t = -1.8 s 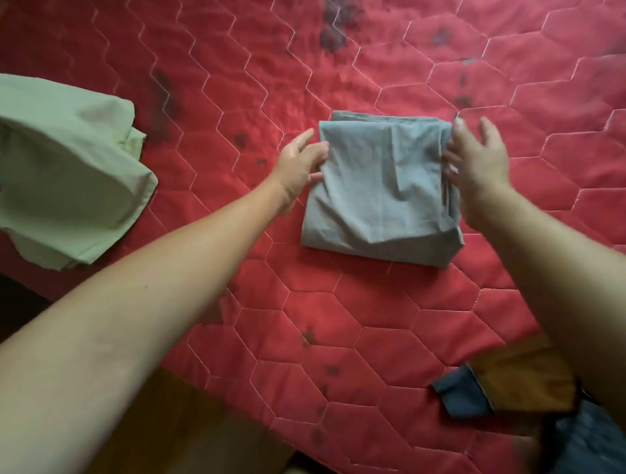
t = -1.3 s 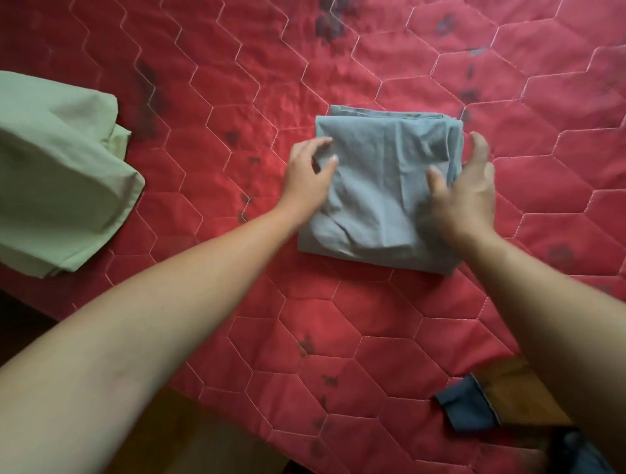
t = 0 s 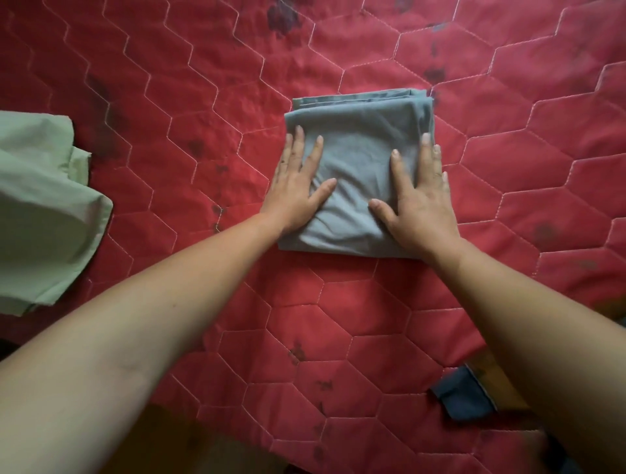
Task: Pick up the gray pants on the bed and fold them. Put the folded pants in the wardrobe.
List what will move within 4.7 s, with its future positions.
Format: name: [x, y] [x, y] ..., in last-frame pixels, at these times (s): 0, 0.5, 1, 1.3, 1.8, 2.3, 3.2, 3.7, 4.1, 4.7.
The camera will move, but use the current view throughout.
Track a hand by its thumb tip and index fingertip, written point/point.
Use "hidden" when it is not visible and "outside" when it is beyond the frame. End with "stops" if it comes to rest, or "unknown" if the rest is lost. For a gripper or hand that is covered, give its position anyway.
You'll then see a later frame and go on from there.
light gray pants: [357, 174] [355, 255] [380, 279] [364, 293] [365, 286] [366, 291] outside hidden hidden hidden
left hand: [333, 181]/[315, 140] [312, 253]/[305, 228] [296, 298]/[292, 297] [302, 294]/[281, 264] [351, 283]/[340, 239] [331, 302]/[312, 263] outside unknown
right hand: [372, 203]/[397, 156] [396, 289]/[401, 254] [492, 286]/[447, 310] [416, 304]/[433, 286] [362, 294]/[381, 243] [390, 308]/[426, 265] outside unknown

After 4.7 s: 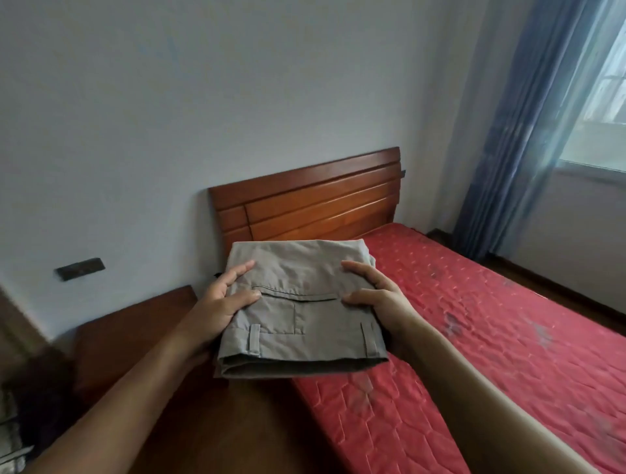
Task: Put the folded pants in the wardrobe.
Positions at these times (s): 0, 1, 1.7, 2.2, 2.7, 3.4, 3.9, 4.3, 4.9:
light gray pants: [300, 304] [80, 254] outside outside outside outside outside outside outside
left hand: [265, 296]/[261, 263] [36, 257]/[9, 241] outside outside outside outside outside outside outside
right hand: [343, 301]/[339, 264] [117, 236]/[103, 218] outside outside outside outside outside outside outside

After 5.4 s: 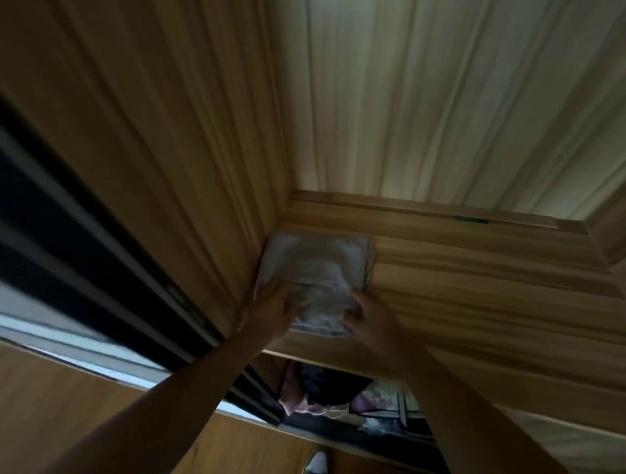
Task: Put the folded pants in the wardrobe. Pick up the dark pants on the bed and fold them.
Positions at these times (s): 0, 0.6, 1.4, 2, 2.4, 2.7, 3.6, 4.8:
left hand: [297, 303]/[287, 290] [156, 461]/[161, 425] outside unknown
right hand: [341, 313]/[348, 288] [195, 451]/[203, 408] outside outside outside outside outside outside

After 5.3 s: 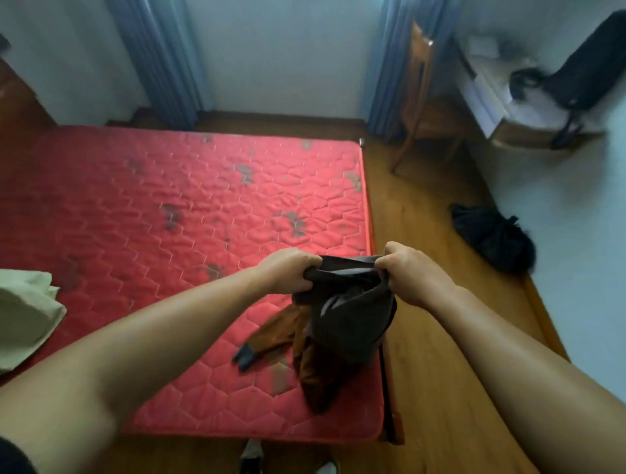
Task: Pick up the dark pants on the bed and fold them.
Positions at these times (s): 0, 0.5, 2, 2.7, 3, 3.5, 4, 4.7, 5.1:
dark charcoal pants: [350, 305] [300, 210] [100, 158] [123, 189] [100, 198] [67, 203] [144, 189] [143, 170] [107, 163]
left hand: [306, 284]/[306, 276] [194, 48]/[149, 34] outside outside outside outside outside outside outside
right hand: [386, 277]/[384, 282] [429, 217]/[402, 193] outside outside outside/[18, 41] outside outside [60, 138]/[36, 110] [91, 116]/[125, 143]

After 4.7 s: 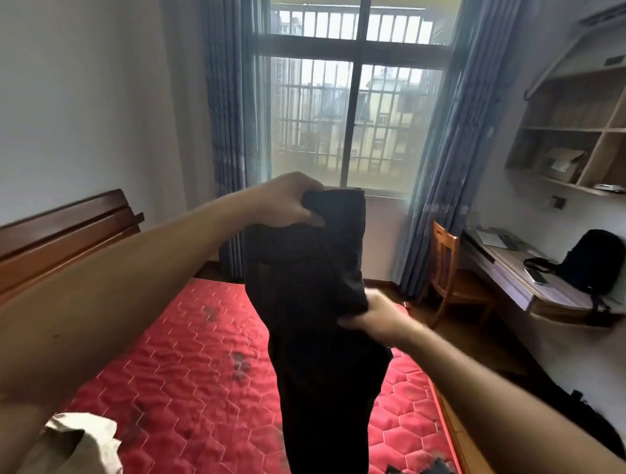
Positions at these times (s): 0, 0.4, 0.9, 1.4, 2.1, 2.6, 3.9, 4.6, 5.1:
dark charcoal pants: [321, 337] [291, 329] [284, 319] [276, 327] [295, 324] [312, 307] [320, 391] [294, 447] [269, 401]
left hand: [326, 222]/[322, 212] [279, 195]/[280, 182] [233, 198]/[238, 190] [265, 198]/[265, 188] [239, 200]/[256, 185] [270, 271]/[280, 253] [271, 324]/[280, 321] [260, 372]/[267, 359] [252, 364]/[254, 347]
right hand: [342, 325]/[339, 310] [347, 310]/[346, 323] [351, 295]/[343, 287] [321, 319]/[325, 294] [325, 238]/[320, 232] [357, 199]/[348, 202] [362, 307]/[354, 290] [347, 379]/[342, 358] [303, 364]/[302, 349]

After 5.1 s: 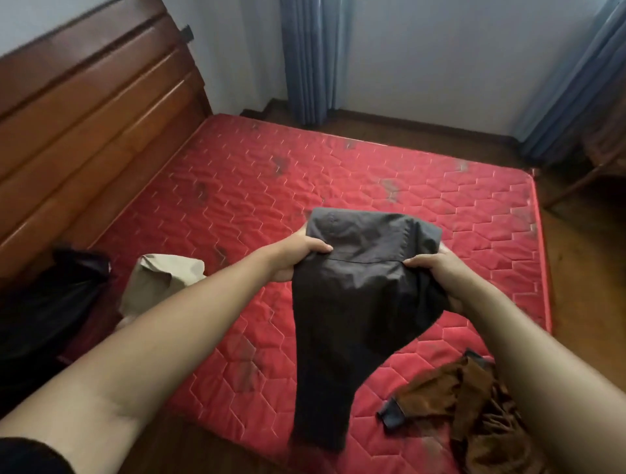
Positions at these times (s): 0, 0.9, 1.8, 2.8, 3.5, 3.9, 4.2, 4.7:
dark charcoal pants: [352, 303] [344, 269] [341, 313] [343, 360] [340, 359] [342, 347] [343, 335] [342, 327]
left hand: [331, 255]/[333, 231] [324, 252]/[317, 238] [310, 416]/[304, 407] [302, 449]/[306, 447] [303, 449]/[309, 450] [300, 404]/[310, 405] [319, 365]/[315, 365] [314, 388]/[315, 381]
right hand: [405, 266]/[404, 243] [371, 239]/[387, 237] [348, 422]/[355, 407] outside/[337, 456] outside/[348, 466] [365, 418]/[355, 414] [359, 368]/[359, 368] [352, 403]/[352, 396]

